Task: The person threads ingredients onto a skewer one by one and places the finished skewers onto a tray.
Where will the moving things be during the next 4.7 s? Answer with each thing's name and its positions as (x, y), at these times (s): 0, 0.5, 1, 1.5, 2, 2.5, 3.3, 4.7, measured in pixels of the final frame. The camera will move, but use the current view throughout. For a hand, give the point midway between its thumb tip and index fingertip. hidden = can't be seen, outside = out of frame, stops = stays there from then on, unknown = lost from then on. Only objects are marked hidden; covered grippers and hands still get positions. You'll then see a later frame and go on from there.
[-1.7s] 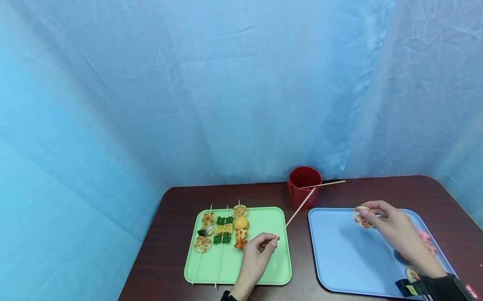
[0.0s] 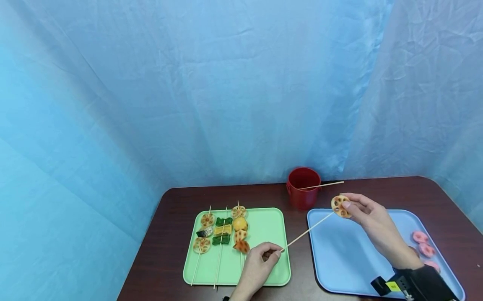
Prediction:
bamboo skewer: (303, 233) (306, 237) (308, 236) (307, 234) (307, 231) (307, 231) (295, 227) (286, 225)
lotus root slice: (342, 207) (334, 211) (328, 215) (317, 223) (308, 230) (305, 234) (294, 232) (284, 231)
left hand: (283, 250) (292, 254) (299, 250) (301, 247) (302, 245) (302, 244) (291, 242) (282, 241)
right hand: (343, 199) (335, 204) (329, 208) (317, 216) (307, 223) (305, 227) (353, 219) (391, 252)

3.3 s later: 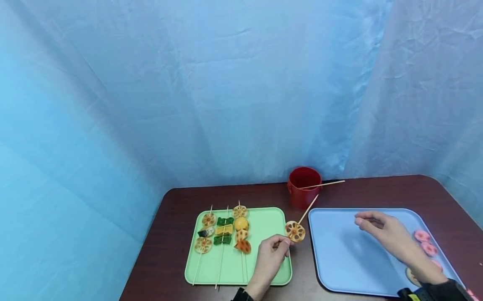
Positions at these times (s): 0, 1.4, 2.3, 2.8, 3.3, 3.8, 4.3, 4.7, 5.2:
bamboo skewer: (297, 227) (287, 224) (286, 226) (285, 226) (287, 226) (287, 227) (286, 227) (289, 227) (292, 231)
lotus root slice: (295, 232) (285, 231) (284, 232) (284, 232) (285, 233) (284, 233) (284, 233) (286, 233) (290, 237)
brown mushroom cap: hidden (405, 250) (385, 240) (375, 239) (377, 242) (374, 244) (371, 241) (359, 224) (344, 211)
right hand: (354, 218) (393, 251) (373, 237) (366, 237) (372, 240) (372, 239) (367, 236) (360, 218) (346, 203)

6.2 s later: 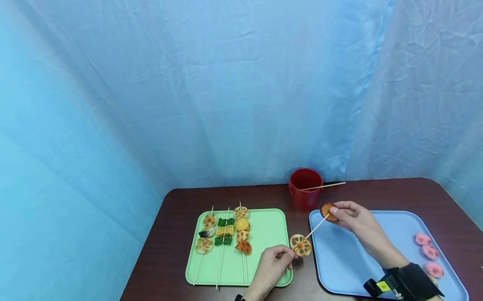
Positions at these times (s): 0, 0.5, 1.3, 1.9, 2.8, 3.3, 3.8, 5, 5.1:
bamboo skewer: (305, 239) (306, 238) (307, 235) (296, 231) (294, 231) (294, 232) (294, 232) (303, 241) (305, 242)
lotus root slice: (300, 245) (302, 243) (303, 240) (292, 237) (290, 238) (291, 238) (291, 239) (299, 247) (301, 248)
brown mushroom cap: (330, 212) (324, 217) (314, 225) (302, 223) (299, 224) (300, 223) (300, 225) (310, 234) (312, 236)
lotus root slice: (421, 279) (421, 279) (421, 279) (421, 279) (421, 279) (421, 279) (407, 267) (351, 216) (348, 216)
left hand: (296, 254) (298, 253) (300, 249) (290, 246) (287, 247) (288, 247) (288, 248) (294, 256) (295, 257)
right hand: (333, 206) (327, 210) (316, 219) (347, 222) (401, 266) (405, 273) (393, 258) (348, 205) (346, 205)

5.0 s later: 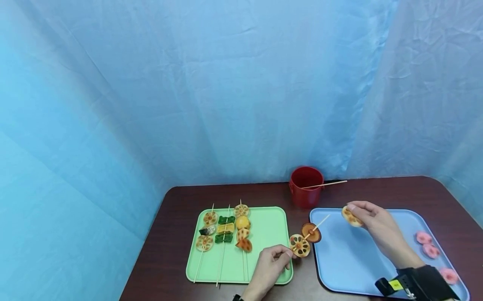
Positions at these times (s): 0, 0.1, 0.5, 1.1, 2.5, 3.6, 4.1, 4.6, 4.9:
bamboo skewer: (303, 240) (306, 241) (305, 242) (304, 241) (309, 230) (287, 225) (263, 230) (258, 236) (258, 239)
lotus root slice: (300, 246) (301, 247) (302, 248) (301, 246) (298, 242) (280, 241) (263, 240) stops
brown mushroom cap: (311, 232) (313, 234) (314, 236) (312, 234) (309, 229) (286, 224) (265, 224) (260, 226) (261, 225)
lotus root slice: (352, 216) (349, 215) (342, 214) (330, 219) (318, 215) (292, 208) (267, 209) (261, 212) (262, 212)
left hand: (295, 254) (296, 255) (297, 256) (296, 255) (293, 251) (279, 250) (266, 250) (260, 251) (261, 251)
right hand: (349, 204) (347, 203) (339, 202) (329, 206) (319, 212) (310, 211) (311, 213) stops

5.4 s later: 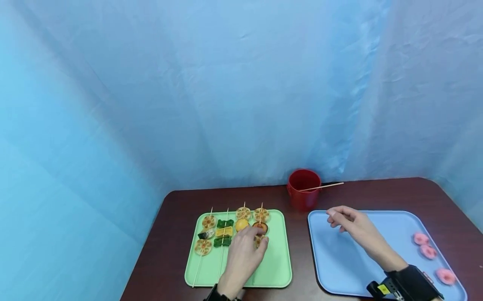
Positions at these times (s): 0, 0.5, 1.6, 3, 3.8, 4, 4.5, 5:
bamboo skewer: (320, 187) (321, 188) (342, 190) (274, 214) (280, 210) (282, 211) (282, 213) (283, 215)
left hand: (267, 235) (286, 221) (290, 219) (288, 222) (283, 232) (282, 232) (279, 235) (280, 236)
right hand: (328, 210) (336, 187) (360, 194) (314, 224) (389, 218) (401, 223) (410, 230) (415, 236)

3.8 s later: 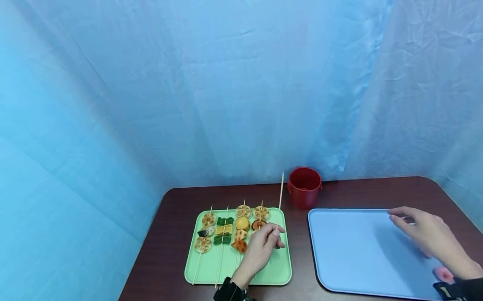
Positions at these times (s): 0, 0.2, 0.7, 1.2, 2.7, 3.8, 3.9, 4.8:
bamboo skewer: (280, 208) (282, 209) (282, 211) (283, 213) (289, 219) (301, 233) stops
pink shrimp piece: hidden hidden hidden (418, 235) (353, 216) (337, 213) (337, 214) (333, 209)
left hand: (283, 230) (282, 231) (278, 233) (279, 235) (281, 239) (286, 247) (286, 247) (291, 249)
right hand: (390, 217) (401, 222) (410, 229) (415, 235) (353, 210) (337, 209) (337, 209) (333, 204)

